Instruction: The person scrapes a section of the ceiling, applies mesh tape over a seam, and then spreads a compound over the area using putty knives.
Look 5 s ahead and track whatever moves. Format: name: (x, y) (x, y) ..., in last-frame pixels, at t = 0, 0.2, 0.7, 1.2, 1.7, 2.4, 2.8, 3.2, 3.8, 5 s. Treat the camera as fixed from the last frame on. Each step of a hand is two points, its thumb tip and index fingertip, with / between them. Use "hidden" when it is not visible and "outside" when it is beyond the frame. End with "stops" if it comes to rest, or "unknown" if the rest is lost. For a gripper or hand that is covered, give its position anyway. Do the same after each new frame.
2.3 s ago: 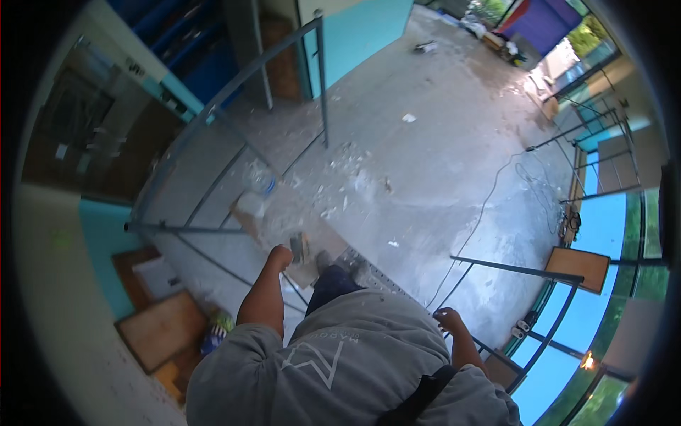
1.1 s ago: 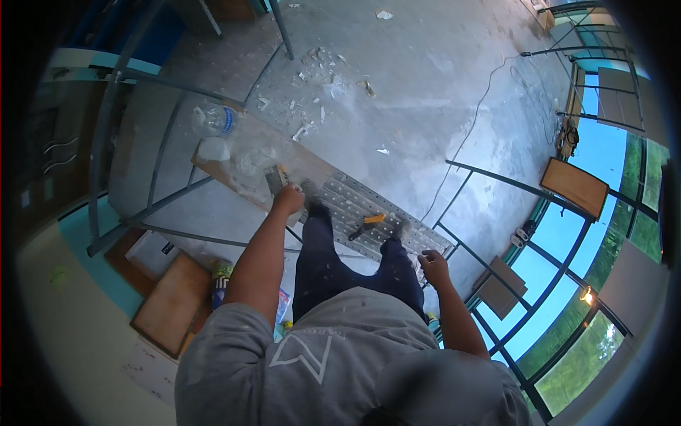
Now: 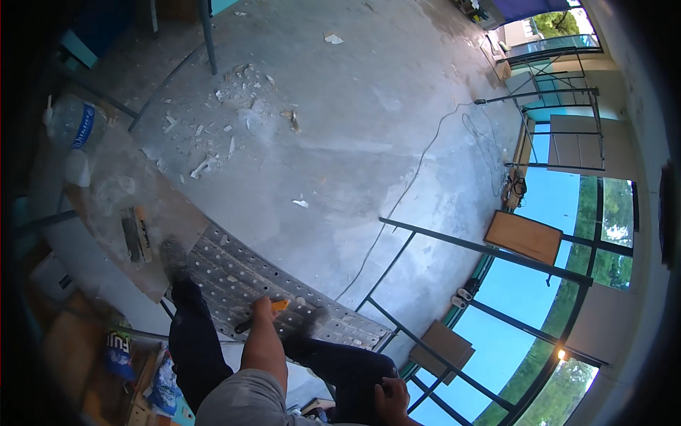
yellow utility knife: (279, 306) (281, 302) (276, 334) outside hidden hidden hidden hidden hidden hidden
left hand: (268, 295)/(267, 301) (277, 313)/(272, 302) (269, 311)/(270, 315) (307, 418)/(312, 376) unknown
right hand: (378, 387)/(385, 381) (379, 386)/(385, 381) (368, 386)/(371, 383) (320, 384)/(322, 367) unknown

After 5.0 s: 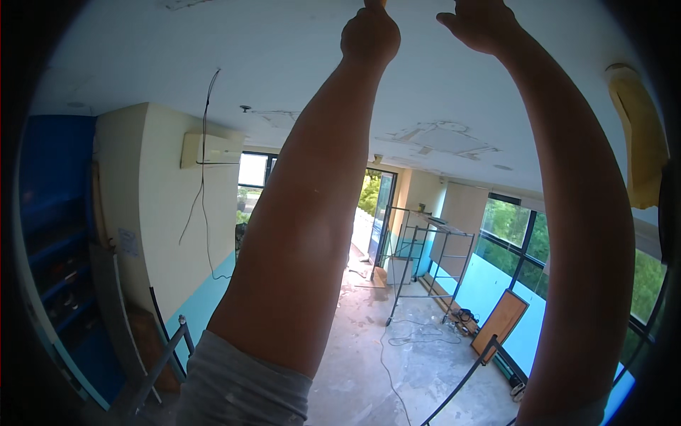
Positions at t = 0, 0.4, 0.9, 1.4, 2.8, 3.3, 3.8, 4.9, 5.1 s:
yellow utility knife: (382, 3) (379, 7) (375, 11) (376, 8) hidden (360, 42) (230, 205) outside outside
left hand: (382, 13)/(371, 5) (381, 12)/(369, 3) (373, 24)/(362, 15) (379, 19)/(365, 9) outside (366, 52)/(354, 52) (242, 216)/(234, 215) outside outside

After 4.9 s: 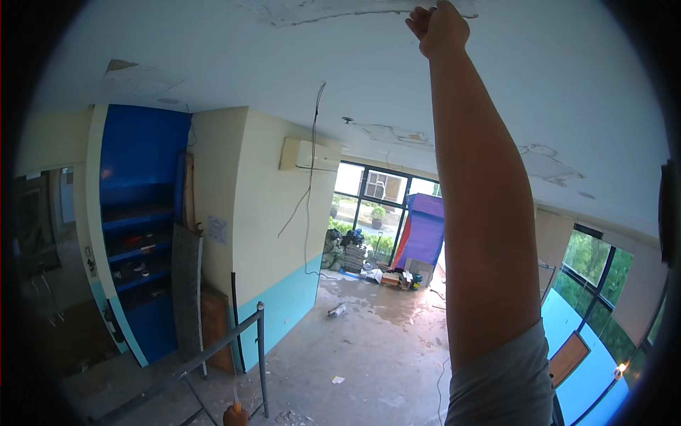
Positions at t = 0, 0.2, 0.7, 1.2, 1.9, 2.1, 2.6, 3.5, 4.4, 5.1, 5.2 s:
yellow utility knife: (237, 407) (237, 417) hidden hidden hidden hidden hidden hidden hidden outside outside
left hand: (241, 408)/(245, 409) (242, 420)/(245, 421) outside outside outside outside outside outside outside outside outside
right hand: (439, 1)/(427, 4) outside (416, 3)/(418, 5) (422, 0)/(422, 2) (372, 7)/(377, 4) (354, 15)/(357, 11) (330, 19)/(333, 12) (296, 44)/(298, 35) (286, 22)/(290, 16) (321, 383)/(328, 384) (343, 408)/(349, 410)

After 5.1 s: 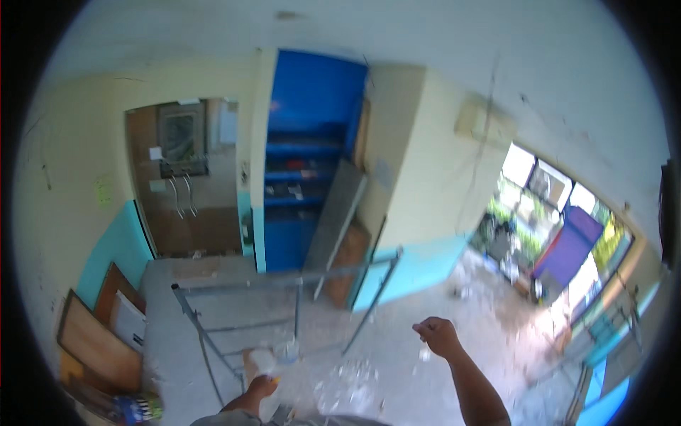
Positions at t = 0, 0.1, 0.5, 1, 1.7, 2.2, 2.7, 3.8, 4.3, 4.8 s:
yellow utility knife: (273, 381) (279, 385) (297, 403) outside (297, 425) (324, 415) (362, 418) outside outside outside
left hand: (277, 383)/(270, 382) (282, 387)/(272, 384) (300, 407)/(290, 404) outside/(287, 423) outside (318, 416)/(312, 414) (356, 418)/(354, 415) outside outside outside
right hand: (416, 327)/(421, 332) (416, 363)/(418, 369) outside outside outside outside unknown

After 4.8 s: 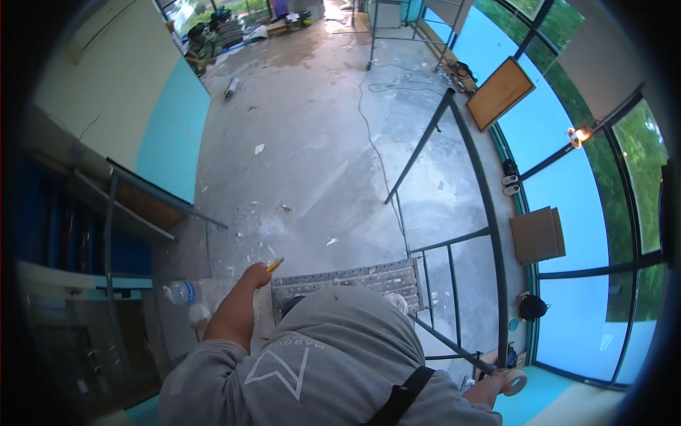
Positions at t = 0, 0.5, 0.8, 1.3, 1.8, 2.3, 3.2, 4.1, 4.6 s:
yellow utility knife: (275, 265) (257, 264) (269, 258) (260, 288) (259, 321) (251, 317) hidden hidden hidden
roll of white mesh tape: (513, 381) (512, 373) (511, 381) (520, 284) (382, 223) (310, 257) (206, 272) (151, 279) (106, 335)
wide metal putty knife: hidden hidden hidden hidden (368, 229) (305, 269) (207, 286) (144, 345) (132, 361)
left hand: (267, 277)/(264, 275) (252, 273)/(251, 272) (265, 265)/(263, 262) (262, 297)/(259, 300) (262, 329)/(261, 328) (254, 322)/(258, 327) (187, 307)/(193, 304) (129, 353)/(132, 352) (124, 348)/(112, 342)
right hand: (517, 376)/(512, 378) (511, 381)/(500, 378) (503, 382)/(498, 391) (524, 292)/(522, 286) (393, 240)/(391, 229) (314, 255)/(314, 243) (215, 268)/(212, 258) (162, 283)/(156, 276) (100, 320)/(110, 322)

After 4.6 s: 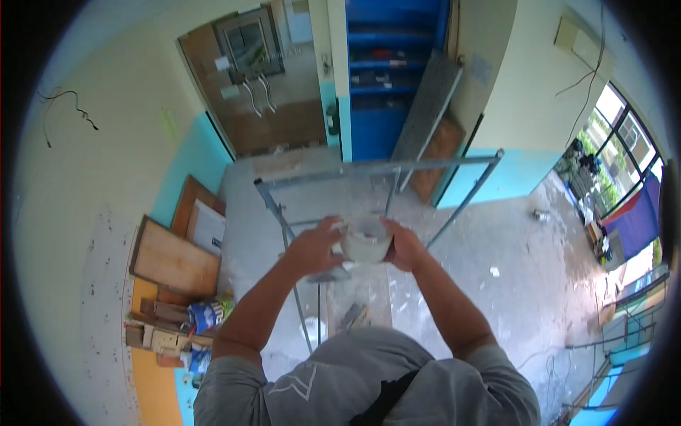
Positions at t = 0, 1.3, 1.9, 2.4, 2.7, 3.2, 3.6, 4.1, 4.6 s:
roll of white mesh tape: (365, 240) (348, 257) (340, 257) (336, 236) (325, 188) outside hidden hidden hidden
wide metal putty knife: (328, 274) (326, 295) (321, 295) (319, 293) (297, 252) (271, 11) outside hidden hidden
left hand: (345, 263)/(344, 231) (346, 276)/(341, 245) (339, 274)/(327, 248) (340, 268)/(328, 238) (323, 228)/(317, 195) outside unknown
right hand: (382, 221)/(371, 224) (359, 259)/(363, 244) (358, 253)/(358, 243) (348, 248)/(354, 234) (351, 187)/(354, 174) outside unknown

